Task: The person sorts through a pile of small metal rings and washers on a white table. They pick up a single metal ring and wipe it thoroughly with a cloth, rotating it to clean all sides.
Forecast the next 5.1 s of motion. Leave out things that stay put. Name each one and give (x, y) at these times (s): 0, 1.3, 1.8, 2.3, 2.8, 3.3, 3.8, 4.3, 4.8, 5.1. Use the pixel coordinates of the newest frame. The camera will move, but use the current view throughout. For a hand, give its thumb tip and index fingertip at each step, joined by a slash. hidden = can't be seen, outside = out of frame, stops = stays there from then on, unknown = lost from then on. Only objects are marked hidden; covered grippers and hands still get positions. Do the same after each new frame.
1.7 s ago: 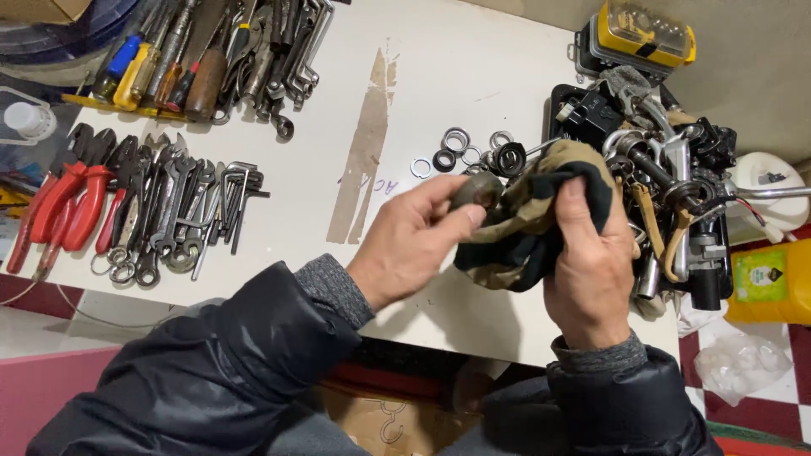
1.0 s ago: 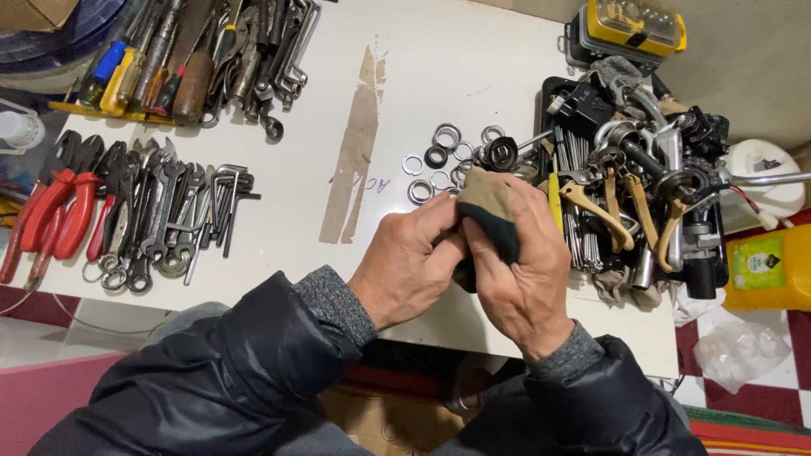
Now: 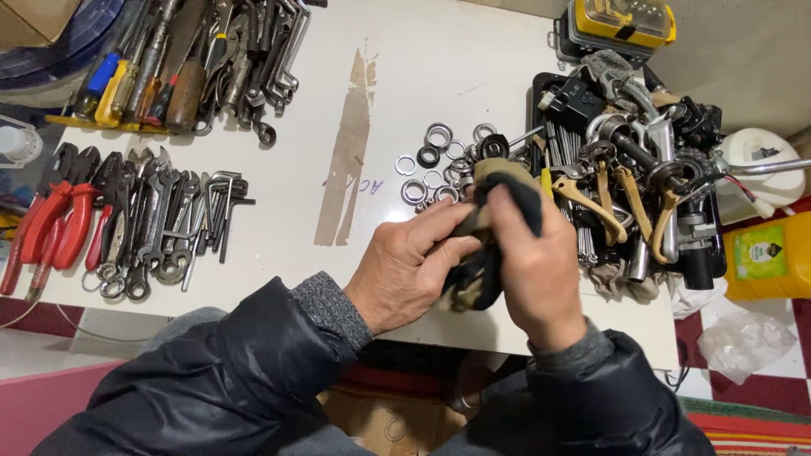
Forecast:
tan and black cloth: (494, 231) (472, 226) (479, 226) (491, 231) (483, 240) (492, 244) (483, 248) (483, 253) (490, 248) (481, 230)
left hand: (473, 236)/(480, 213) (449, 248)/(442, 260) (445, 248)/(445, 255) (476, 254)/(474, 253) (468, 248)/(477, 243) (480, 248)/(487, 225) (470, 245)/(482, 229) (477, 246)/(486, 220) (478, 250)/(486, 235) (463, 241)/(473, 239)
right hand: (496, 185)/(483, 180) (452, 231)/(466, 193) (462, 232)/(474, 190) (484, 211)/(481, 192) (478, 206)/(471, 194) (497, 194)/(487, 192) (490, 198)/(475, 191) (500, 193)/(482, 202) (496, 197)/(483, 190) (457, 225)/(464, 196)

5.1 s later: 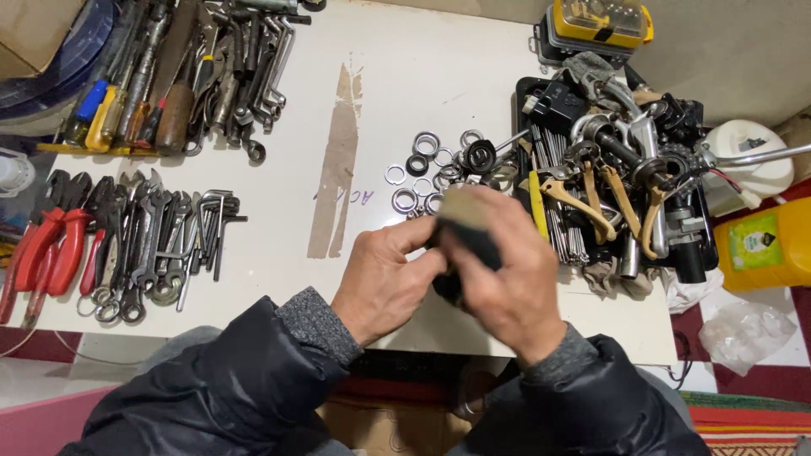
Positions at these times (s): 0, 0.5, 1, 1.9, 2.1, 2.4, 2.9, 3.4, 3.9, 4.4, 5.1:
tan and black cloth: (465, 237) (464, 255) (463, 255) (467, 243) (468, 263) (459, 247) (457, 246) (466, 245) (462, 247) (490, 241) (485, 248)
left hand: (450, 249)/(459, 246) (451, 247)/(463, 230) (451, 245)/(459, 224) (455, 252)/(462, 229) (456, 251)/(465, 228) (447, 248)/(455, 230) (446, 250)/(454, 240) (457, 251)/(464, 230) (445, 250)/(456, 229) (445, 217)/(447, 188) (433, 210)/(456, 204)
right hand: (442, 233)/(446, 205) (475, 203)/(462, 212) (469, 213)/(460, 212) (450, 243)/(448, 210) (479, 211)/(464, 202) (447, 241)/(448, 208) (441, 242)/(443, 207) (450, 240)/(450, 210) (452, 233)/(456, 205) (497, 194)/(486, 194) (497, 205)/(485, 181)

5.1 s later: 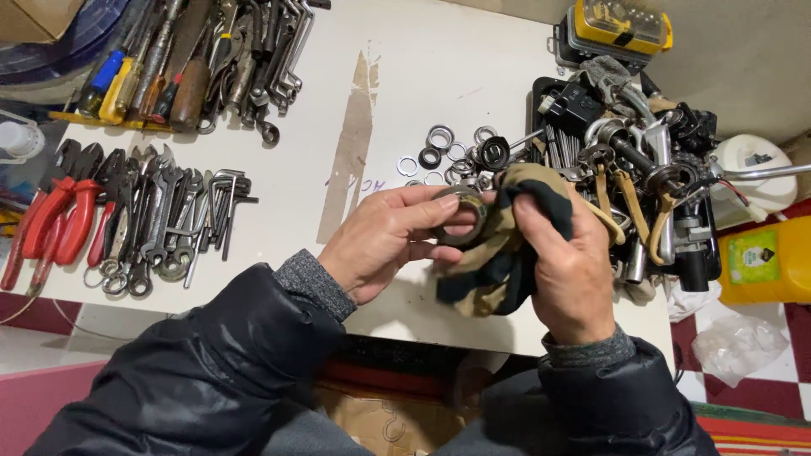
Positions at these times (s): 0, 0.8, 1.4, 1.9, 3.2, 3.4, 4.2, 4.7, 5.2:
large metal ring: (460, 215) (458, 212) (459, 202) (460, 202) (455, 231) (468, 228) (457, 220) (467, 220) (470, 218)
tan and black cloth: (504, 243) (499, 242) (495, 250) (468, 254) (480, 241) (491, 255) (487, 247) (498, 240) (496, 260)
left hand: (456, 202)/(477, 198) (447, 189)/(464, 193) (441, 180)/(459, 184) (446, 188)/(461, 188) (455, 206)/(466, 226) (458, 210)/(480, 213) (467, 235)/(474, 237) (469, 227)/(478, 202) (467, 227)/(477, 210)
right hand: (521, 201)/(509, 177) (492, 228)/(507, 178) (496, 239)/(496, 208) (475, 250)/(462, 228) (473, 220)/(477, 180) (496, 211)/(495, 181) (479, 223)/(476, 194) (505, 205)/(501, 176) (514, 198)/(506, 185)

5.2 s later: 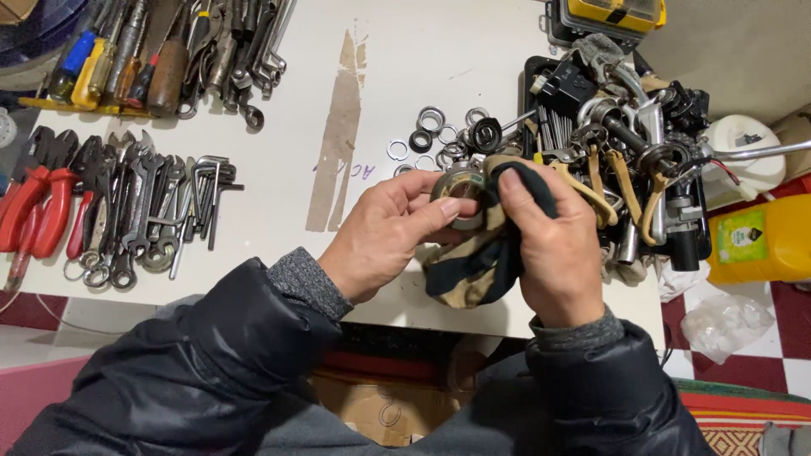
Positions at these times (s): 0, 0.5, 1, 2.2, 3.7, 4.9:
large metal ring: (461, 199) (462, 205) (459, 225) (467, 228) (457, 216) (461, 218)
tan and black cloth: (488, 241) (494, 241) (495, 229) (491, 247) (489, 251) (502, 232)
left hand: (458, 208)/(468, 190) (459, 202)/(469, 201) (459, 211)/(463, 219) (462, 220)/(467, 217) (457, 202)/(465, 216) (456, 202)/(460, 206)
right hand: (506, 177)/(498, 164) (493, 191)/(493, 171) (490, 193)/(487, 169) (492, 192)/(488, 171) (477, 224)/(480, 197) (520, 200)/(516, 167)

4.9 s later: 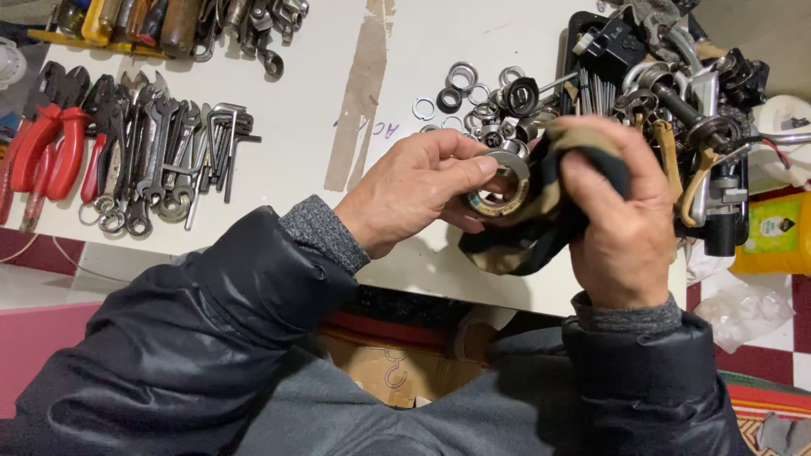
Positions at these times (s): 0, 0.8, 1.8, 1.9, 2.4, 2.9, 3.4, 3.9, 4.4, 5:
large metal ring: (497, 184) (479, 184) (451, 160) (453, 162) (463, 174) (467, 174) (460, 174) (452, 173) (471, 168) hidden
tan and black cloth: (542, 200) (521, 201) (513, 164) (483, 161) (506, 161) (509, 162) (471, 168) (479, 176) (534, 137) (475, 169)
left hand: (494, 165)/(496, 170) (486, 139)/(500, 174) (445, 89)/(493, 141) (441, 89)/(448, 162) (463, 113)/(483, 168) (467, 107)/(521, 146) (456, 91)/(532, 125) (458, 83)/(465, 174) (479, 121)/(480, 163) (460, 185)/(449, 184)
right hand: (567, 166)/(567, 128) (511, 182)/(510, 146) (533, 153)/(573, 95) (504, 203)/(493, 131) (530, 134)/(527, 114) (539, 128)/(545, 99) (489, 148)/(481, 133) (512, 138)/(501, 111) (579, 109)/(550, 75) (478, 162)/(479, 119)

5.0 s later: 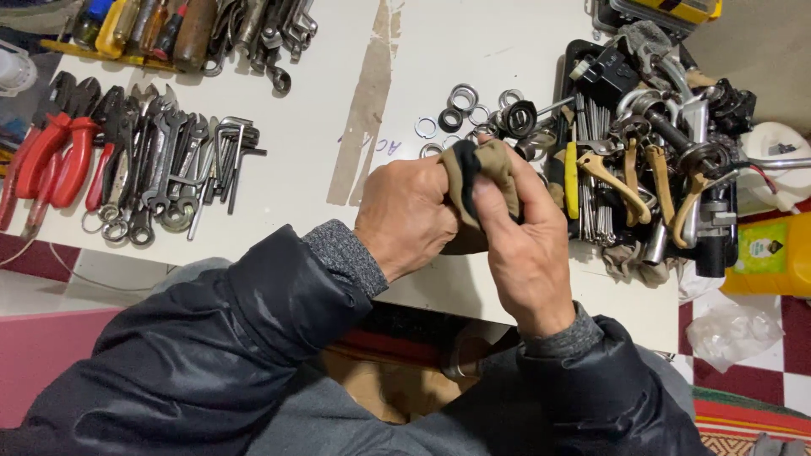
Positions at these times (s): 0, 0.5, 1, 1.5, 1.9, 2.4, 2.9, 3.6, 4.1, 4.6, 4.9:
large metal ring: hidden hidden hidden (477, 197) hidden hidden hidden (469, 199) (482, 198) (497, 197) hidden
tan and black cloth: (476, 187) (477, 190) (477, 192) (514, 184) (505, 190) (500, 194) (512, 185) (501, 198) (513, 186) (538, 191) (531, 183)
left hand: (461, 202)/(451, 201) (454, 200)/(446, 201) (461, 203)/(453, 205) (501, 208)/(494, 195) (494, 200)/(480, 209) (487, 205)/(461, 212) (470, 221)/(469, 217) (487, 204)/(468, 215) (498, 210)/(492, 200) (518, 211)/(515, 183) (492, 216)/(483, 220)
right hand: (480, 182)/(482, 140) (482, 178)/(473, 157) (483, 183)/(477, 155) (534, 169)/(521, 149) (529, 162)/(498, 135) (512, 177)/(501, 143) (511, 188)/(520, 152) (523, 170)/(501, 149) (515, 181)/(513, 151) (550, 166)/(542, 139) (525, 187)/(536, 157)

